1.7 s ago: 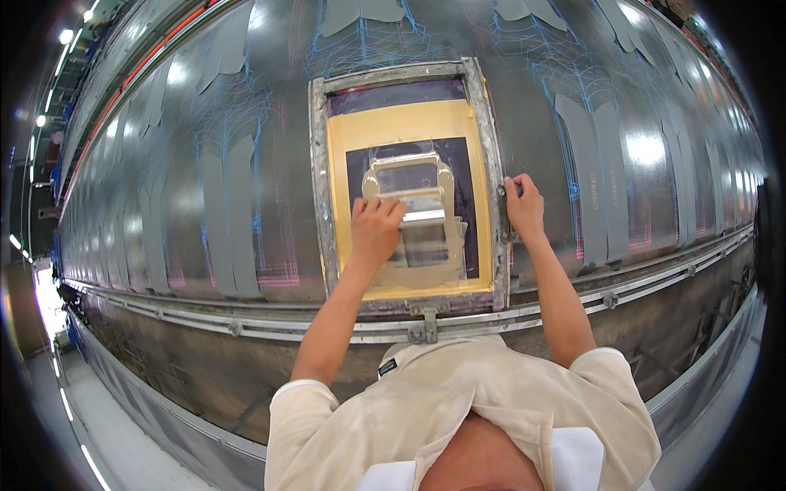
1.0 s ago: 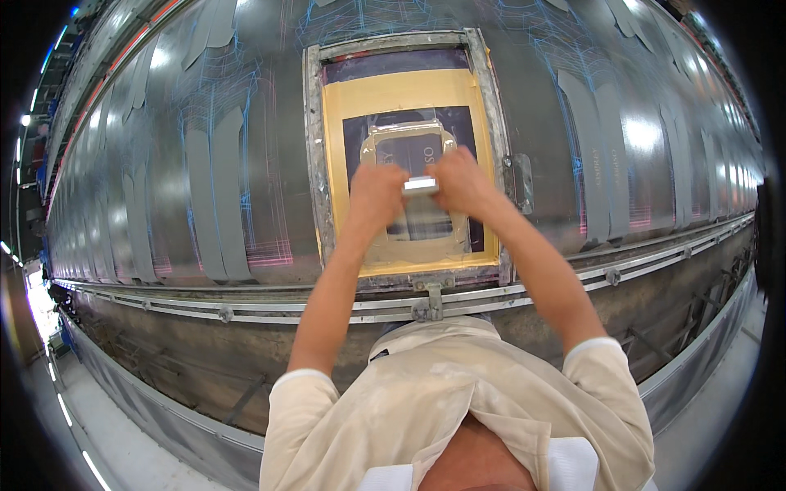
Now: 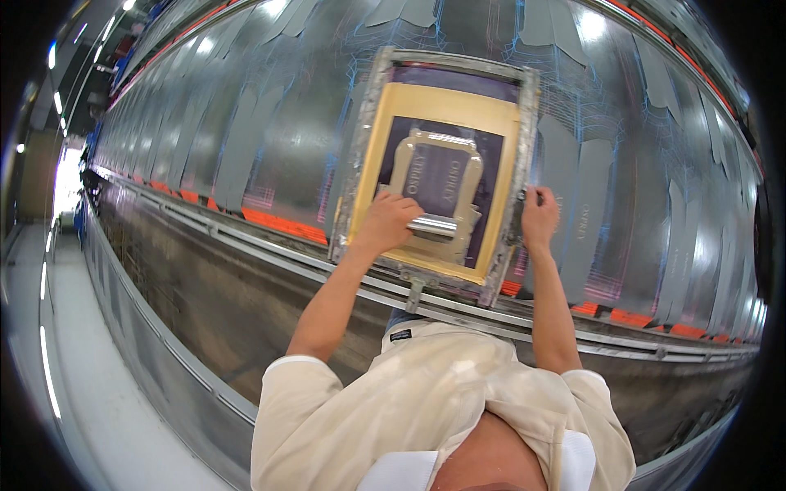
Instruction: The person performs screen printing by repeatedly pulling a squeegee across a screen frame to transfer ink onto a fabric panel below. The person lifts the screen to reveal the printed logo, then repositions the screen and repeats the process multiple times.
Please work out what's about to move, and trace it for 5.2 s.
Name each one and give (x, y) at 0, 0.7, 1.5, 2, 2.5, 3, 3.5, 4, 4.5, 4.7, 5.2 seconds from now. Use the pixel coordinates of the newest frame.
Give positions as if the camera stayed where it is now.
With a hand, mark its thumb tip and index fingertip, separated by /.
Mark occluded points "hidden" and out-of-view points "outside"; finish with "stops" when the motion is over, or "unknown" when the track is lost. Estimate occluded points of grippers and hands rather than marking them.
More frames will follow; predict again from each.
squeegee with metal handle: (424, 225) (427, 243) (434, 221) (407, 214) (400, 225) stops
left hand: (408, 226)/(421, 215) (412, 238)/(422, 232) (418, 223)/(429, 213) (400, 222)/(405, 211) (391, 231)/(407, 217) (394, 228)/(404, 216) stops
right hand: (532, 186)/(533, 192) (541, 196)/(547, 195) (587, 363)/(591, 358) (621, 335)/(627, 329) (613, 347)/(615, 341) (610, 348)/(612, 343) stops

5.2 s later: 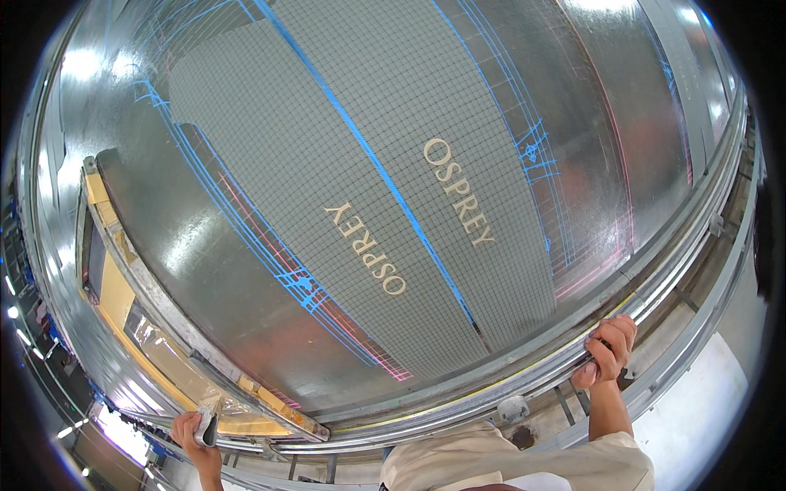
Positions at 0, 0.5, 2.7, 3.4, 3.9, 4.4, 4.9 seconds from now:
squeegee with metal handle: (205, 427) (204, 426) (196, 370) (188, 366) (151, 320) (222, 394) (152, 320)
left hand: (209, 428)/(198, 421) (209, 427)/(197, 419) (209, 376)/(210, 380) (195, 377)/(185, 372) (154, 333)/(148, 327) (219, 396)/(210, 395) (157, 332)/(150, 330)

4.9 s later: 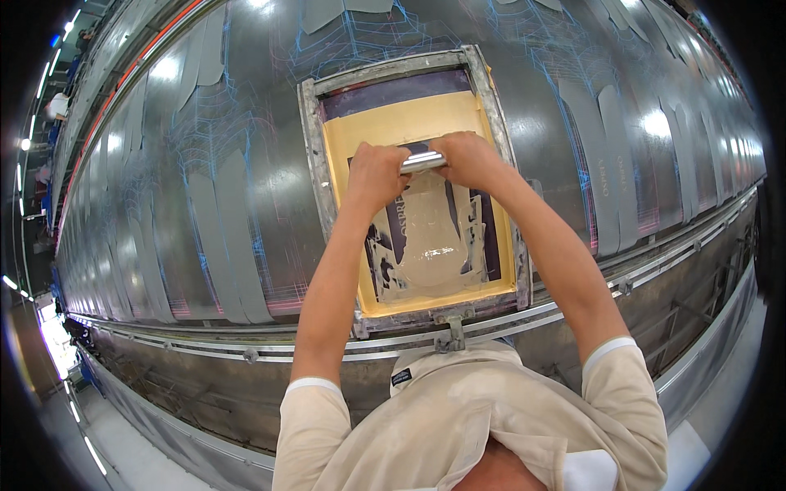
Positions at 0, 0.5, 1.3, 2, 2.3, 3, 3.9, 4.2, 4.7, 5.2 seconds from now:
metal screen printing frame with yellow tape: (415, 188) (415, 188) (417, 179) (375, 189) (379, 190) (374, 198) stops
squeegee with metal handle: (419, 162) (431, 261) (437, 253) (379, 273) (393, 297) (368, 179) (380, 192) (371, 160) (390, 256) (368, 182)
left hand: (406, 175)/(404, 169) (415, 273)/(420, 258) (417, 268)/(425, 250) (366, 282)/(370, 272) (378, 304)/(387, 292) (359, 190)/(356, 179) (369, 202)/(364, 199) (363, 168)/(359, 163) (381, 258)/(380, 250) (358, 191)/(360, 178)
right hand: (440, 169)/(441, 159) (502, 179)/(516, 163) (528, 167)/(531, 171) (461, 182)/(462, 184) (466, 179)/(467, 180) (391, 179)/(392, 164) (400, 199)/(401, 191) (390, 165)/(391, 157) (403, 261)/(400, 238) (462, 181)/(468, 184)

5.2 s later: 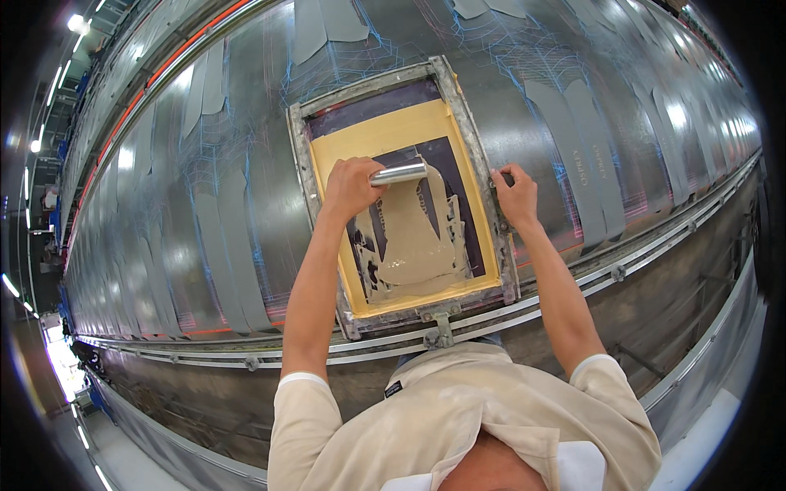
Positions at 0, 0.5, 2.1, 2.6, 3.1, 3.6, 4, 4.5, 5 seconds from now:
metal screen printing frame with yellow tape: (398, 196) (404, 194) (423, 155) (424, 155) (424, 156) (420, 158) (392, 202) (383, 215) (383, 215)
squeegee with metal handle: (392, 176) (426, 272) (371, 295) (371, 295) (369, 300) (363, 296) (394, 277) (387, 201) (400, 224)
left hand: (381, 186)/(383, 172) (411, 286)/(417, 270) (372, 298)/(372, 281) (372, 299)/(371, 281) (369, 302)/(370, 283) (358, 300)/(364, 282) (387, 292)/(385, 279) (376, 219)/(370, 206) (387, 241)/(384, 230)
right hand: (494, 171)/(499, 175) (494, 170)/(501, 174) (467, 187)/(469, 182) (466, 188)/(470, 182) (466, 190)/(469, 184) (463, 194)/(465, 183) (480, 180)/(483, 180) (402, 208)/(400, 187) (419, 229)/(415, 221)

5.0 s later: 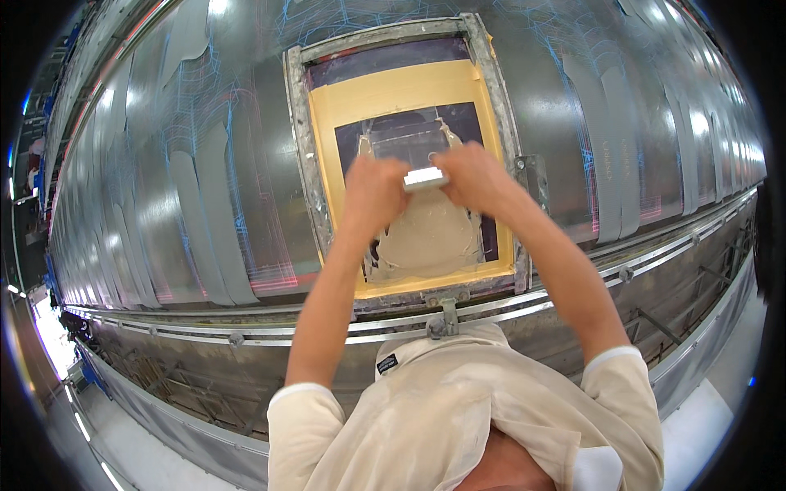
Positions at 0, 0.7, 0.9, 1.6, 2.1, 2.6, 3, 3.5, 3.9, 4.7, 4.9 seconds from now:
metal screen printing frame with yellow tape: (408, 160) (408, 160) (408, 160) (414, 169) (412, 159) (419, 159) (414, 173) (426, 150) (440, 145) (411, 124) (411, 123)
squeegee with metal handle: (422, 179) (410, 121) (416, 141) (432, 279) (417, 177) (430, 209) (434, 255) (424, 254) (389, 270) (383, 286) (383, 282)
left hand: (404, 196)/(403, 183) (400, 137)/(392, 129) (404, 161)/(395, 151) (412, 290)/(421, 275) (400, 194)/(407, 178) (412, 226)/(421, 209) (419, 272)/(424, 255) (415, 267)/(417, 250) (384, 274)/(382, 259) (381, 281)/(388, 265) (382, 280)/(387, 263)
right hand: (444, 189)/(442, 179) (432, 131)/(432, 120) (437, 154)/(437, 143) (518, 143)/(522, 147) (521, 146)/(523, 152) (529, 143)/(533, 149) (515, 144)/(517, 148) (513, 146)/(514, 148) (500, 159)/(499, 150) (495, 168)/(494, 155) (496, 167)/(495, 153)

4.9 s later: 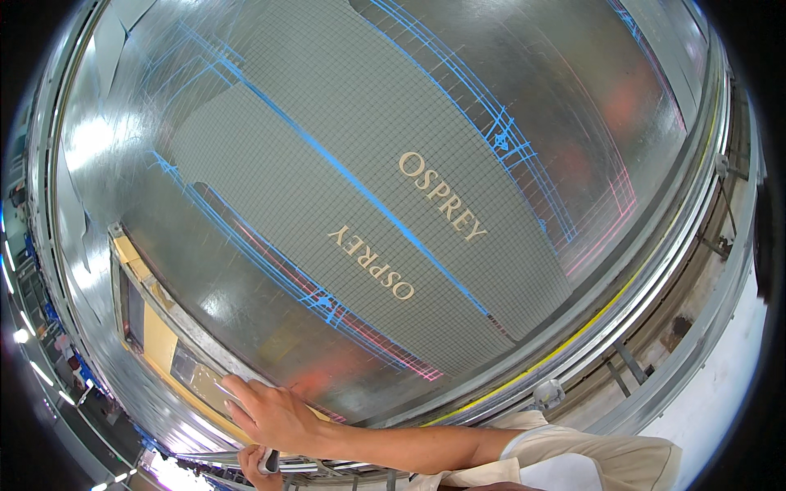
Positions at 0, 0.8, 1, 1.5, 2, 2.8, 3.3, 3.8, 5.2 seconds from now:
metal screen printing frame with yellow tape: (187, 360) (220, 368) (217, 383) (217, 383) (217, 383) (217, 383) (217, 383) (209, 386) (193, 400)
squeegee with metal handle: (268, 460) (287, 426) (275, 415) (190, 348) (282, 417) (208, 360) (274, 414) (250, 424) (172, 384)
left hand: (272, 453)/(264, 447) (290, 431)/(279, 428) (274, 420)/(263, 414) (198, 361)/(189, 354) (280, 420)/(270, 421) (220, 375)/(208, 370) (278, 420)/(264, 414) (253, 428)/(244, 425) (178, 391)/(172, 386)
right hand: (232, 405)/(229, 382) (254, 339)/(263, 319) (228, 374)/(222, 350) (204, 352)/(198, 340) (295, 414)/(284, 412) (229, 363)/(221, 352) (256, 330)/(268, 307) (219, 360)/(235, 351) (180, 389)/(176, 380)

